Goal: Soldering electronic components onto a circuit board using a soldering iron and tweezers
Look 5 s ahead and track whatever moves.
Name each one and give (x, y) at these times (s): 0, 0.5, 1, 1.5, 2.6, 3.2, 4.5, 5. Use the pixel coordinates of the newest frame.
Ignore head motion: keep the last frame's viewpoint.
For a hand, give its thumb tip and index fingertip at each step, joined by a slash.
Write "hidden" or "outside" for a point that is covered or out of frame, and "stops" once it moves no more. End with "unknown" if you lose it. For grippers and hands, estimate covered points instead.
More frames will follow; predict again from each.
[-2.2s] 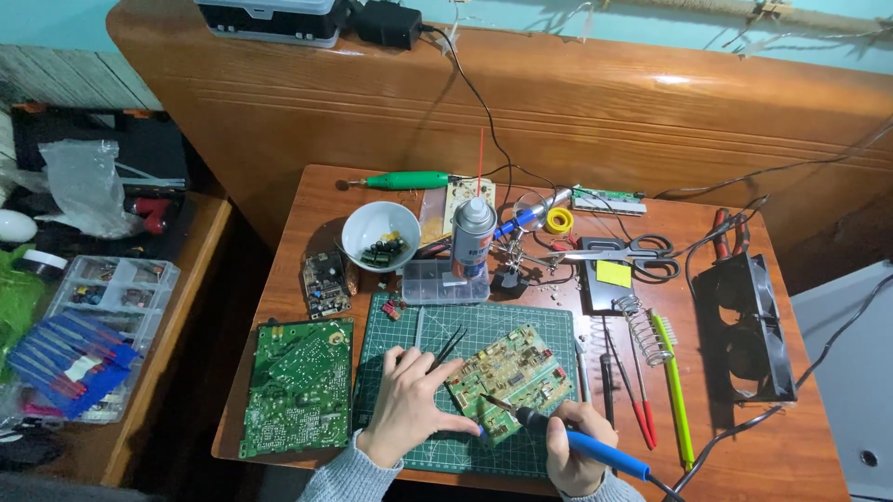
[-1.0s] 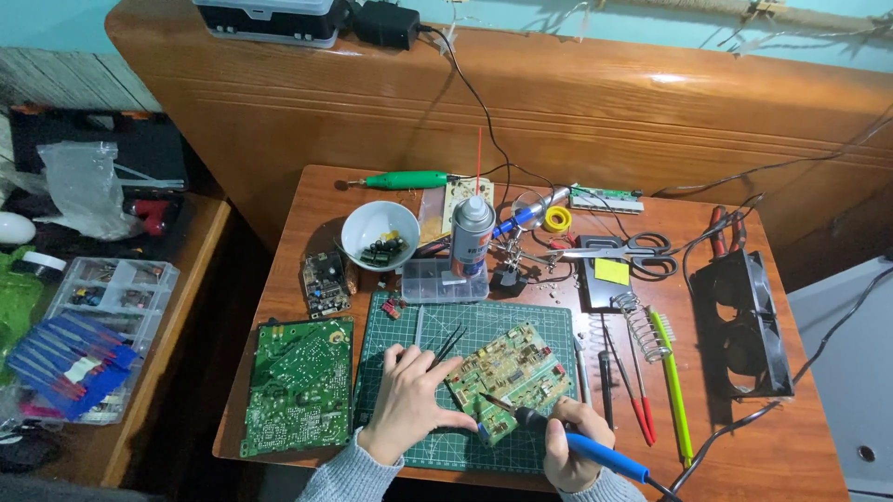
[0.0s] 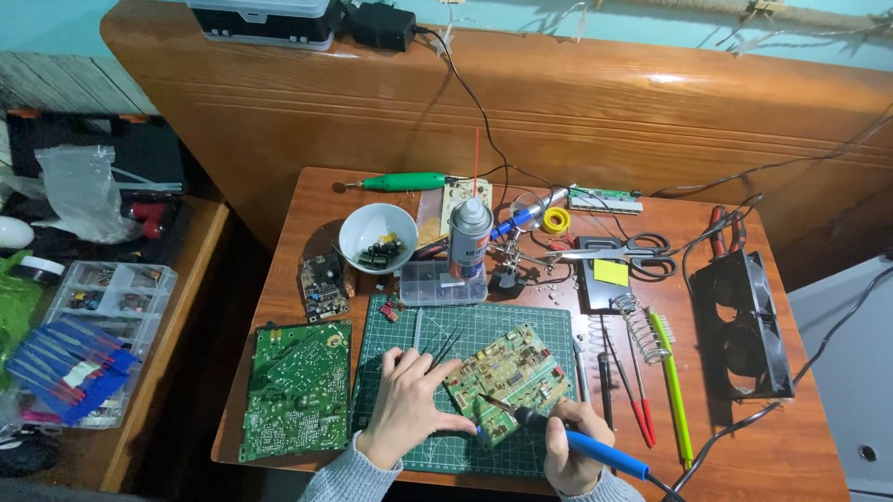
blue-handled soldering iron: (573, 439) (572, 435) (572, 439) (583, 439) (595, 442) (591, 444) (598, 445) (588, 438)
left hand: (478, 433)/(457, 362) (478, 432)/(456, 363) (479, 433)/(456, 362) (479, 435)/(457, 362) (485, 434)/(460, 360) (487, 439)/(460, 361) (485, 420)/(458, 388) (470, 378)/(459, 354)
right hand: (555, 417)/(551, 422) (553, 411)/(551, 414) (555, 414)/(552, 416) (564, 416)/(561, 416) (580, 418)/(575, 423) (576, 421)/(571, 426) (586, 422)/(581, 424) (570, 416)/(569, 421)

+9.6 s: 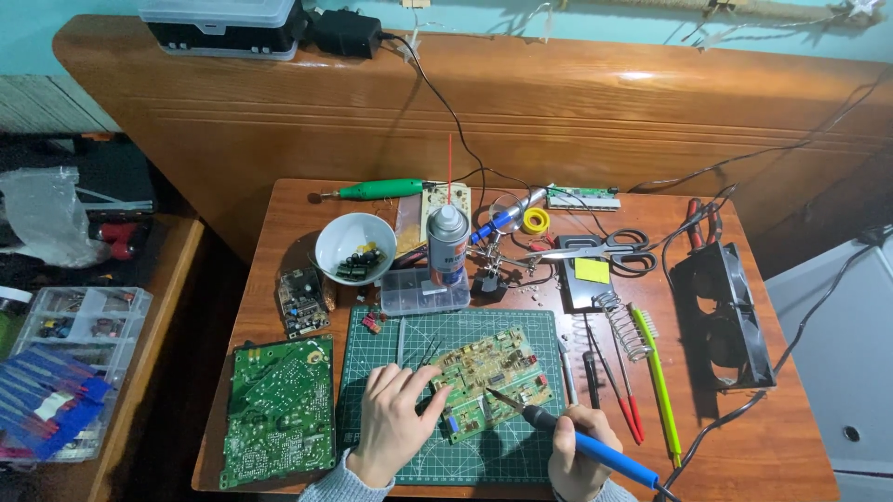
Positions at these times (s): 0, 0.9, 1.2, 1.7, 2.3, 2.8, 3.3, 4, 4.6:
blue-handled soldering iron: (580, 441) (585, 441) (577, 436) (579, 445) (584, 445) (611, 456) (612, 454) (612, 444) (609, 442)
black curved tweezers: (424, 360) (422, 361) (424, 361) (424, 361) (423, 358) (425, 359) (450, 400) (468, 402) (443, 381)
left hand: (449, 388)/(438, 374) (449, 390)/(437, 374) (449, 390)/(438, 376) (450, 391)/(439, 376) (448, 388)/(438, 373) (442, 374)/(446, 354) (475, 434)/(465, 417) (486, 426)/(477, 424) (430, 407)/(455, 375)
right hand: (565, 418)/(561, 420) (567, 418)/(564, 421) (564, 413)/(559, 417) (564, 423)/(561, 421) (567, 426)/(565, 423) (605, 445)/(596, 434) (608, 440)/(599, 423) (612, 433)/(599, 419) (608, 431)/(597, 417)

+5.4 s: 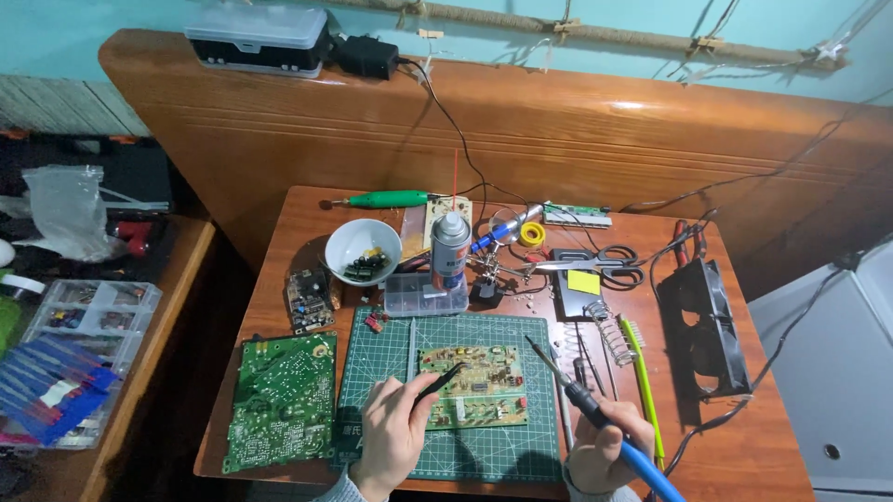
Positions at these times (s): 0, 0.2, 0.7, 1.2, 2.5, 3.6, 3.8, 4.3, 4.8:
blue-handled soldering iron: (617, 443) (630, 423) (599, 411) (578, 406) (585, 408) (591, 406) stops
left hand: (434, 396)/(433, 375) (436, 399)/(437, 382) (446, 383)/(444, 377) stops
right hand: (616, 432)/(606, 406) (626, 407)/(615, 390) (586, 390)/(578, 385) (563, 385)/(558, 383) (571, 386)/(564, 385) (576, 382)/(567, 383) (579, 386)/(569, 384) (584, 384)/(574, 389) (585, 386)/(574, 390)

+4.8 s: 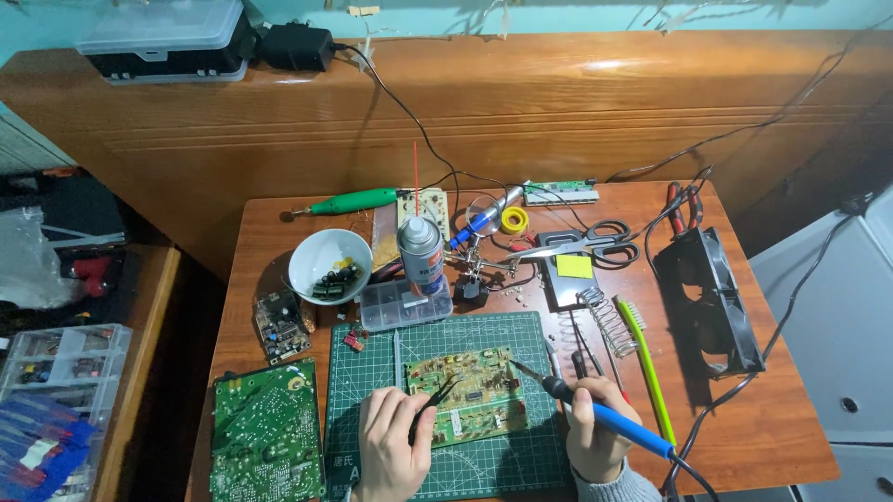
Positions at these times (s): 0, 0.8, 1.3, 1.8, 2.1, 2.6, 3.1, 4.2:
blue-handled soldering iron: (597, 413) (639, 470) (650, 449) (659, 418) (644, 404) (636, 389) (606, 387) (607, 392)
black curved tweezers: (435, 397) (431, 390) (425, 395) (432, 407) (433, 404) (430, 406) (432, 407) (428, 415)
left hand: (430, 408)/(428, 403) (430, 402)/(420, 415) (428, 404)/(417, 420) (436, 417)/(423, 427) (435, 416)/(423, 426) (431, 417)/(424, 424) (433, 417)/(424, 422) (429, 428)/(420, 433)
right hand: (582, 392)/(572, 394) (633, 458)/(628, 439) (642, 438)/(639, 417) (650, 405)/(654, 392) (631, 399)/(640, 386) (623, 392)/(635, 368) (592, 417)/(636, 380) (591, 425)/(626, 396)

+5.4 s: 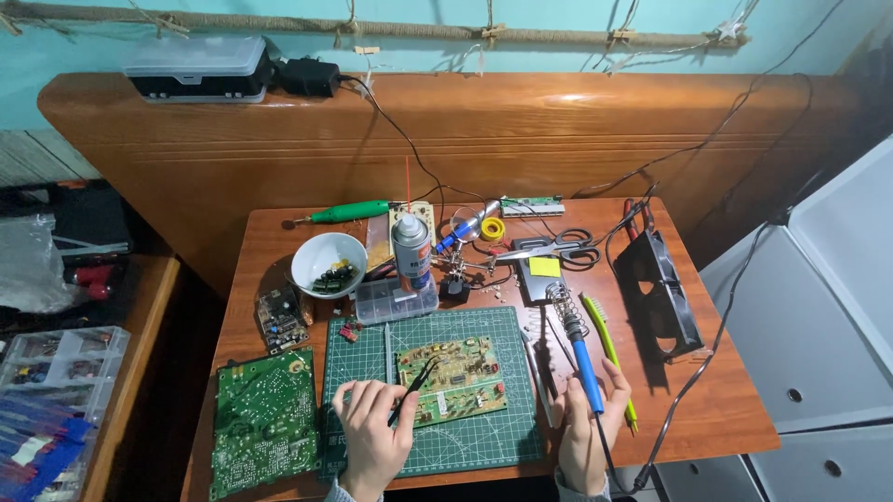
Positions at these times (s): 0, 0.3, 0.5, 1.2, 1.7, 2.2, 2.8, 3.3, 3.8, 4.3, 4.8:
black curved tweezers: (417, 382) (409, 384) (402, 385) (368, 369) (379, 362) stops
left hand: (416, 393)/(407, 402) (407, 396)/(401, 401) (403, 396)/(396, 392) (374, 396)/(382, 361) (434, 422)/(419, 409) (433, 413)/(428, 412) (426, 395)/(428, 396) (425, 395)/(425, 399) (429, 395)/(426, 399) (453, 402)/(426, 396) (452, 400)/(424, 396)
right hand: (575, 377)/(604, 361) (548, 399)/(567, 395) (510, 412)/(511, 399) (487, 401)/(490, 388) (498, 397)/(496, 387) (496, 399)/(495, 390) (507, 397)/(506, 378) (499, 400)/(500, 386) (501, 405)/(506, 383) (494, 407)/(506, 376) (525, 388)/(557, 351)

